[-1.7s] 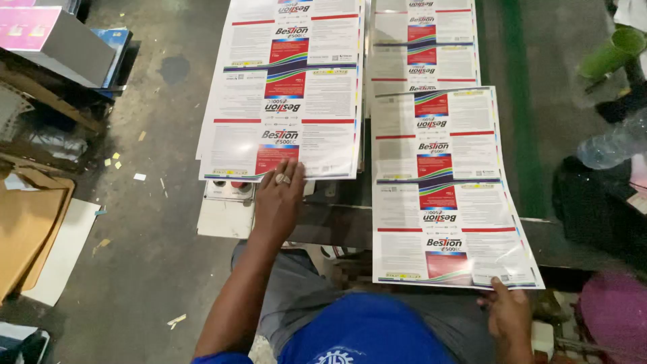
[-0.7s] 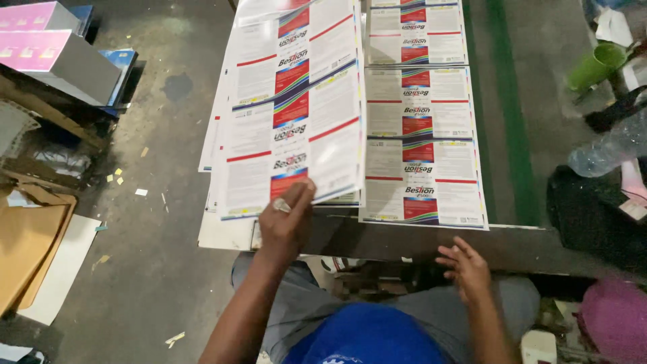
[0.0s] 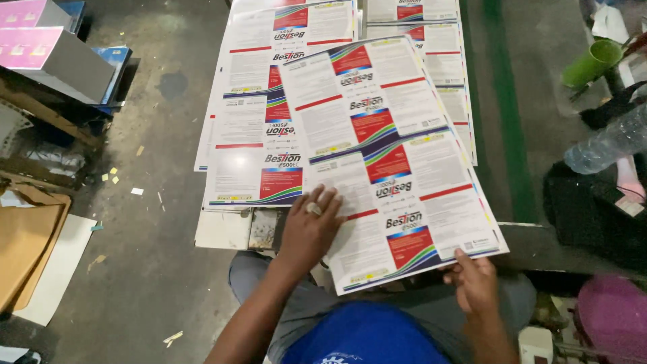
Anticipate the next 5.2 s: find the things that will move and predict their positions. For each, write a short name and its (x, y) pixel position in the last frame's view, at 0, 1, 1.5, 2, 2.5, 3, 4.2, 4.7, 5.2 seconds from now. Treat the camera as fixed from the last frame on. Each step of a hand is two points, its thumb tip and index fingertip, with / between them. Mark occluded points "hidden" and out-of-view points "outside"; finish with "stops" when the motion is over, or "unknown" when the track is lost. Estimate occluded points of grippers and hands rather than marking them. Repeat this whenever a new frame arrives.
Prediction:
printed label sheet: (380, 149) (419, 167) (416, 53) (416, 53) (416, 53) (416, 53) (416, 53) hidden hidden
printed label sheet: (273, 99) (295, 88) (304, 116) (363, 136) (443, 177) (420, 185) (414, 48) stops
printed label sheet: hidden hidden hidden (264, 70) (286, 78) (293, 91) (384, 158) (436, 197) (419, 177)
printed label sheet: hidden hidden hidden hidden hidden hidden (279, 69) (289, 78) (296, 93)
left hand: (342, 220)/(341, 199) (308, 193)/(309, 179) (345, 223)/(346, 206) (354, 210)/(350, 188) (307, 189)/(301, 165) (305, 192)/(307, 180) (339, 197)/(334, 173) (298, 182)/(297, 164) (306, 194)/(308, 180)
right hand: (459, 251)/(454, 245) (462, 257)/(459, 253) (440, 252)/(438, 240) (452, 241)/(447, 233) (501, 286)/(495, 282) (472, 281)/(467, 281) (470, 253)/(468, 244) (499, 289)/(497, 282) (464, 262)/(462, 260)

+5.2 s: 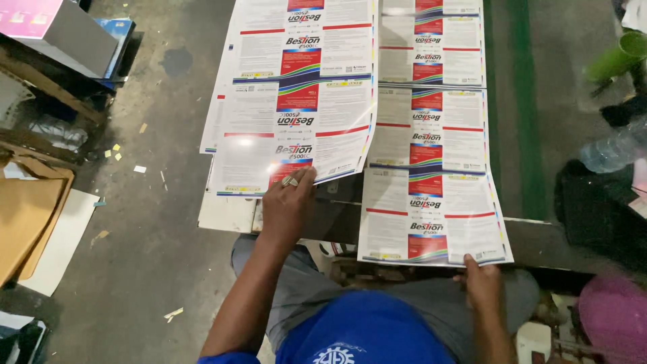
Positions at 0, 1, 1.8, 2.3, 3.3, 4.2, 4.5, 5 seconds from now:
printed label sheet: (426, 170) (435, 32) (435, 32) (435, 32) (435, 32) hidden hidden hidden
printed label sheet: (300, 79) (372, 133) (442, 191) (426, 157) (429, 16) stops
printed label sheet: hidden (268, 55) (298, 72) (299, 85) (394, 147) (428, 179) (426, 152) (431, 27)
printed label sheet: hidden hidden hidden hidden (283, 56) (301, 76) (301, 80) (339, 122)
left hand: (308, 185)/(312, 171) (386, 222)/(378, 195) (302, 175)/(305, 161) (310, 184)/(313, 169) (345, 186)/(343, 164) (319, 183)/(319, 169) (317, 188)/(318, 171) (404, 241)/(403, 219)
right hand: (468, 256)/(465, 254) (457, 237)/(454, 230) (494, 289)/(492, 285) (464, 237)/(463, 232) (471, 247)/(468, 242) (470, 276)/(465, 279) (467, 233)/(465, 231) (421, 249)/(416, 231)

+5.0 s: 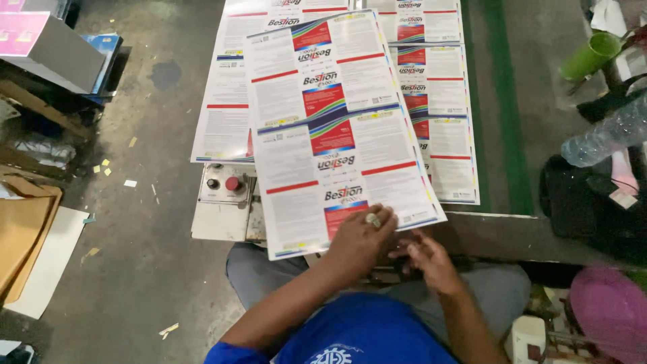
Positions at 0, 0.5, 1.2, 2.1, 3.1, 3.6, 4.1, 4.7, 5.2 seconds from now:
printed label sheet: (329, 120) (407, 151) (421, 186) (411, 36) (411, 36) (411, 36) (411, 36) hidden hidden
printed label sheet: (235, 71) (235, 71) (290, 81) (320, 111) (429, 188) (417, 166) (409, 37) stops
printed label sheet: hidden hidden hidden (229, 78) (286, 72) (294, 84) (303, 103) (380, 142) (433, 176)
printed label sheet: hidden hidden hidden hidden hidden hidden (215, 93) (215, 93) (285, 66)
left hand: (396, 238)/(394, 217) (318, 170)/(299, 141) (301, 180)/(302, 167) (367, 222)/(371, 203) (298, 177)/(299, 159) (313, 187)/(314, 173) (347, 214)/(348, 194) (330, 181)/(319, 156) (301, 179)/(298, 158)
right hand: (413, 247)/(407, 230) (481, 254)/(480, 249) (471, 285)/(468, 279) (425, 243)/(421, 228) (492, 280)/(492, 275) (460, 254)/(459, 249) (450, 244)/(448, 232) (465, 242)/(463, 236) (490, 279)/(488, 276)

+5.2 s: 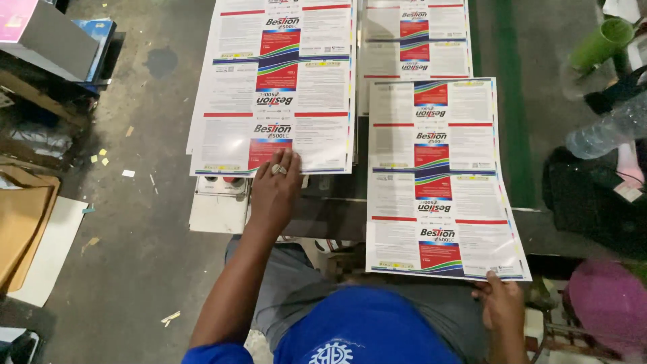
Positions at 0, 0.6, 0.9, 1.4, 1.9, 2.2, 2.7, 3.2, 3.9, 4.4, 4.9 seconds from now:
printed label sheet: (432, 172) (411, 158) (408, 28) (408, 28) (408, 28) (408, 28) (408, 28) (408, 28) hidden hidden hidden
printed label sheet: (278, 60) (282, 82) (282, 88) (325, 129) (412, 155) (439, 167) (412, 165) (410, 51) stops
printed label sheet: hidden hidden hidden (225, 67) (225, 67) (277, 64) (284, 78) (285, 85) (318, 117) (427, 152) (411, 167)
printed label sheet: hidden hidden hidden hidden hidden hidden hidden hidden (213, 51) (213, 51) (277, 72)
left hand: (298, 176)/(295, 154) (307, 183)/(306, 171) (309, 191)/(310, 176) (400, 246)/(400, 221) (305, 167)/(276, 136) (287, 175)/(285, 155) (297, 182)/(297, 166) (300, 196)/(307, 175) (356, 221)/(352, 196) (308, 183)/(285, 150) (285, 178)/(284, 163)
right hand: (490, 272)/(488, 269) (465, 242)/(461, 237) (468, 231)/(477, 222) (412, 229)/(404, 224) (482, 257)/(481, 251) (491, 272)/(488, 267) (465, 258)/(460, 255) (461, 219)/(465, 210) (409, 208)/(407, 203) (479, 254)/(479, 248) (464, 259)/(462, 254)

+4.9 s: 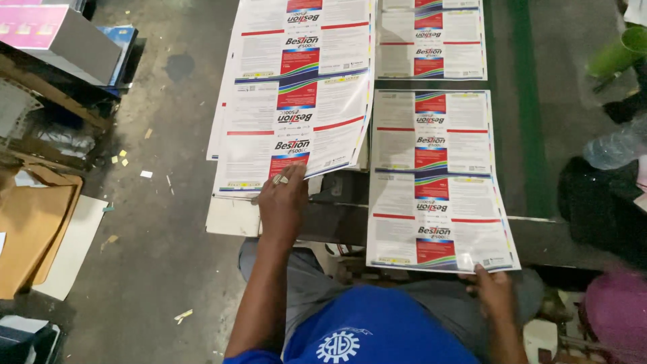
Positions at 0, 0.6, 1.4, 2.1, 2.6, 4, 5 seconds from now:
printed label sheet: (431, 174) outside outside outside outside hidden hidden
printed label sheet: (298, 78) (292, 93) (409, 138) (435, 168) (417, 19) stops
printed label sheet: hidden hidden (287, 61) (300, 73) (301, 78) (440, 175) (409, 25)
printed label sheet: hidden hidden hidden hidden hidden (299, 76) (328, 114)
left hand: (302, 181)/(302, 166) (312, 195)/(317, 178) (326, 178)/(301, 145) (312, 171)/(310, 159) (319, 181)/(318, 166) (303, 174)/(304, 155) (384, 225)/(388, 203)
right hand: (479, 265)/(476, 260) (465, 217)/(468, 209) (479, 239)/(476, 234) (477, 262)/(473, 260) (466, 216)/(465, 211) (495, 270)/(494, 266) (424, 230)/(420, 215)

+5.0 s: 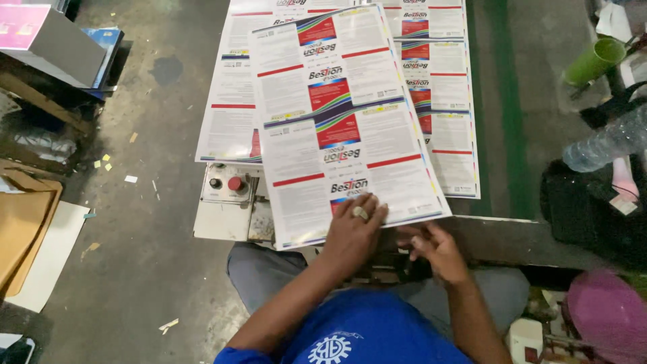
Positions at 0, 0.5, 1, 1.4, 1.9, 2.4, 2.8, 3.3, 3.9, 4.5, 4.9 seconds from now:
printed label sheet: (334, 115) (414, 151) (430, 182) (420, 165) (431, 33) (431, 33) (431, 33) (431, 33) (431, 33) hidden hidden
printed label sheet: (241, 66) (241, 66) (293, 72) (300, 84) (311, 102) (365, 131) (428, 161) (438, 180) (423, 142) (437, 89) (437, 89)
printed label sheet: hidden hidden hidden hidden (222, 85) (222, 85) (288, 60) (301, 78) (305, 89) (346, 121) (347, 120)
left hand: (381, 228)/(385, 207) (325, 173)/(311, 145) (310, 176)/(309, 160) (320, 189)/(322, 175) (350, 211)/(355, 191) (365, 204)/(363, 185) (321, 179)/(298, 144) (307, 178)/(309, 162) (311, 187)/(316, 171) (408, 245)/(407, 216) (380, 227)/(378, 201)
right hand: (418, 234)/(415, 219) (480, 249)/(481, 240) (479, 276)/(477, 274) (456, 251)/(455, 250) (447, 241)/(447, 230) (449, 230)/(445, 227) (486, 267)/(484, 263) (478, 279)/(473, 276) (465, 224)/(463, 219) (426, 229)/(417, 217) (423, 215)/(419, 211)

